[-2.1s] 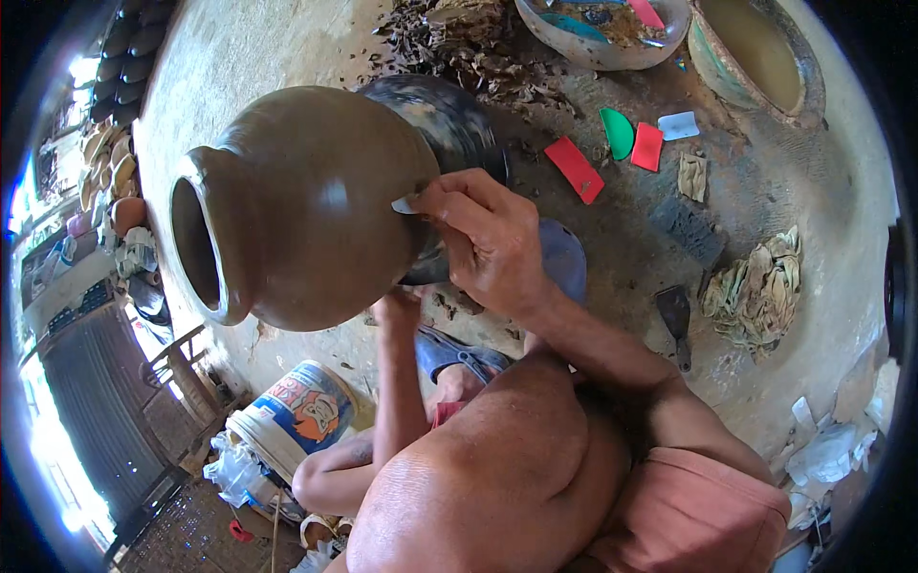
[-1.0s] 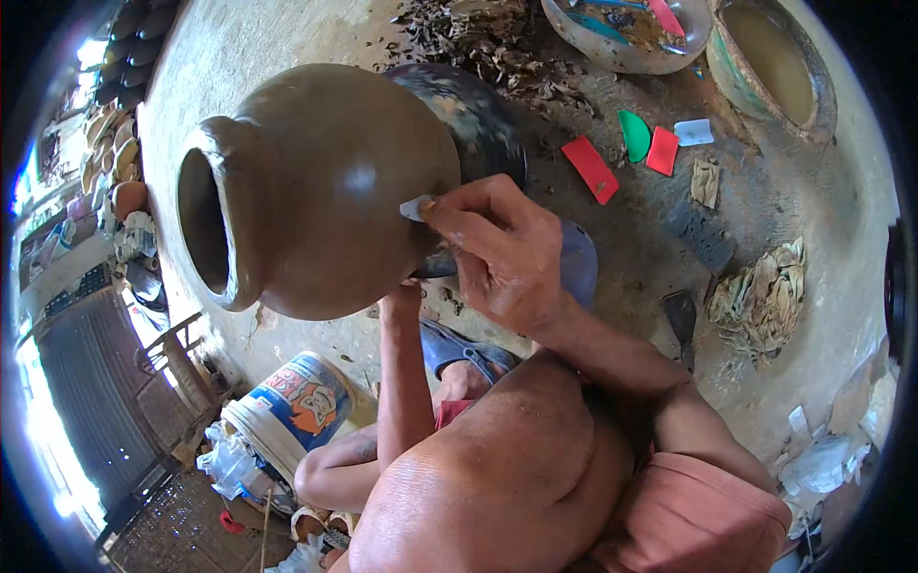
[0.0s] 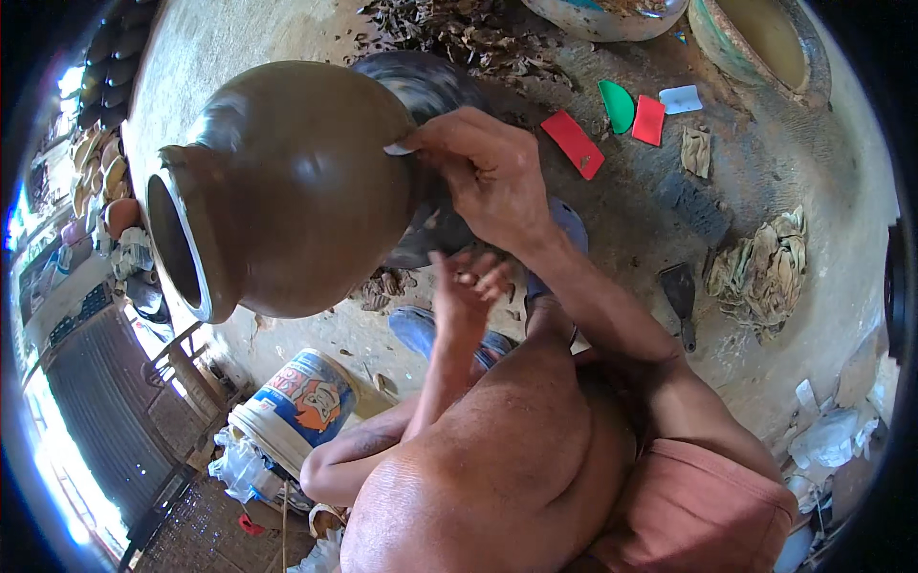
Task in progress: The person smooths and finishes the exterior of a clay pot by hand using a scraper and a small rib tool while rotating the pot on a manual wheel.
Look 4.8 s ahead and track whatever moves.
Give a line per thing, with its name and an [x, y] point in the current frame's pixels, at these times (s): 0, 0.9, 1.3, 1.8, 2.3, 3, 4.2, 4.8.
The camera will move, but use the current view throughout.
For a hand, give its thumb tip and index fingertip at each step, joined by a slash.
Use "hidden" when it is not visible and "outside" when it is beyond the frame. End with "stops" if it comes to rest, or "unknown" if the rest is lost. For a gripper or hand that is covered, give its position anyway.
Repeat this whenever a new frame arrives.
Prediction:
brown clay pot: [287, 189] [282, 202] [277, 199] [273, 209] [278, 200] [284, 198] [273, 204] [269, 203]
dark round pottery wheel: [420, 155] [410, 147] [405, 151] [398, 153] [406, 152] [414, 152] [401, 156] [397, 155]
small pale plastic scraper: [399, 148] [397, 188] [393, 178] [395, 181] [404, 181] [421, 176] [412, 187] [411, 175]
left hand: [416, 252]/[448, 244] [404, 248]/[436, 220] [353, 249]/[376, 230] [360, 243]/[382, 227] [363, 244]/[377, 230] [410, 246]/[439, 231] [354, 241]/[377, 224] [385, 247]/[403, 233]
right hand: [433, 153]/[414, 140] [439, 206]/[415, 185] [436, 192]/[407, 179] [453, 190]/[422, 176] [452, 194]/[428, 179] [454, 188]/[433, 178] [456, 198]/[428, 183] [454, 184]/[429, 171]

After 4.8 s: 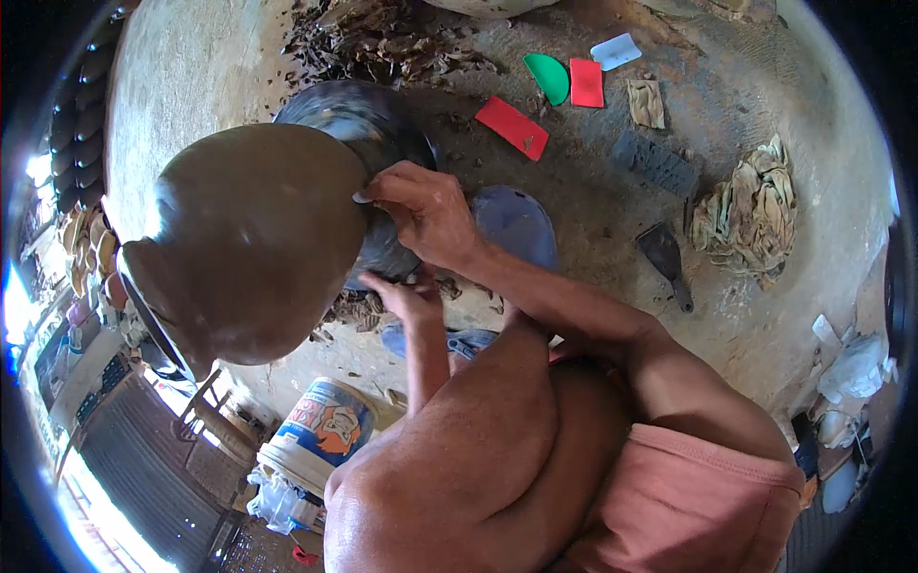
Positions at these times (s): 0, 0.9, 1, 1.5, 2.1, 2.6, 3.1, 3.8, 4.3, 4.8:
small pale plastic scraper: [361, 196] [373, 200] [373, 200] [369, 198] [381, 181] [369, 170] [366, 171] [366, 173] [382, 199] [334, 152]
left hand: [363, 266]/[381, 248] [331, 270]/[351, 248] [360, 270]/[391, 241] [369, 272]/[397, 250] [358, 263]/[387, 250] [335, 263]/[367, 242] [328, 271]/[355, 253] [331, 274]/[356, 260] [323, 259]/[339, 245] [301, 259]/[316, 246]
right hand: [406, 196]/[377, 190] [403, 204]/[379, 198] [404, 203]/[382, 196] [401, 203]/[378, 195] [409, 190]/[387, 180] [396, 184]/[375, 168] [396, 183]/[377, 167] [387, 186]/[373, 168] [398, 199]/[387, 190] [359, 158]/[344, 150]

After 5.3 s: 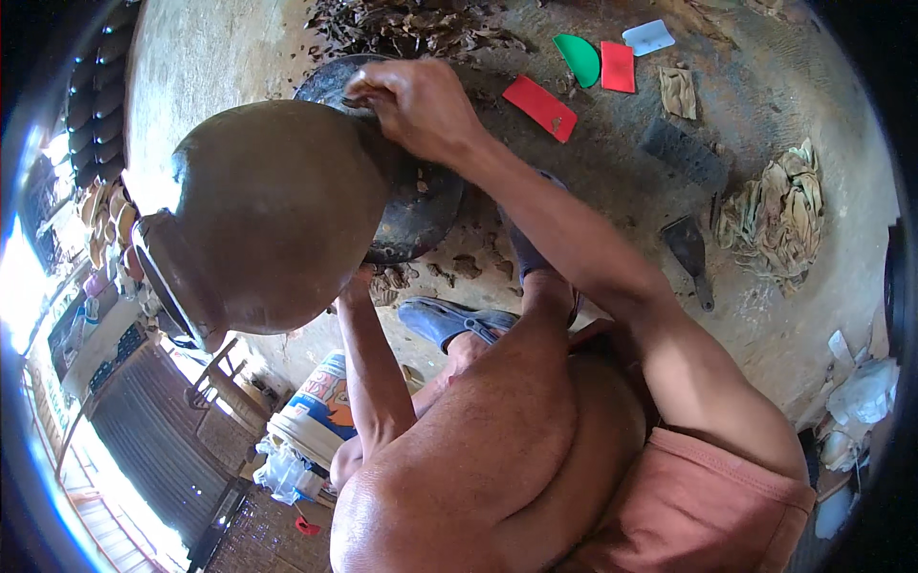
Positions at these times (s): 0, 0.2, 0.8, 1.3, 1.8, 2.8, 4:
brown clay pot: [265, 219] [259, 231] [275, 212] [277, 209] [283, 206] [279, 215] [314, 194]
dark round pottery wheel: [380, 159] [376, 165] [395, 148] [394, 146] [392, 149] [399, 153] [423, 138]
small pale plastic scraper: [354, 100] [301, 121] [360, 186] [327, 174] [243, 139] [336, 133] outside
left hand: [325, 233]/[339, 220] [329, 256]/[344, 238] [366, 254]/[386, 229] [378, 247]/[388, 229] [404, 246]/[426, 224] [361, 246]/[376, 227] [394, 252]/[409, 235]
right hand: [373, 99]/[355, 91] [324, 119]/[304, 113] [395, 196]/[374, 182] [383, 189]/[340, 173] [294, 125]/[260, 125] [367, 126]/[349, 121] outside

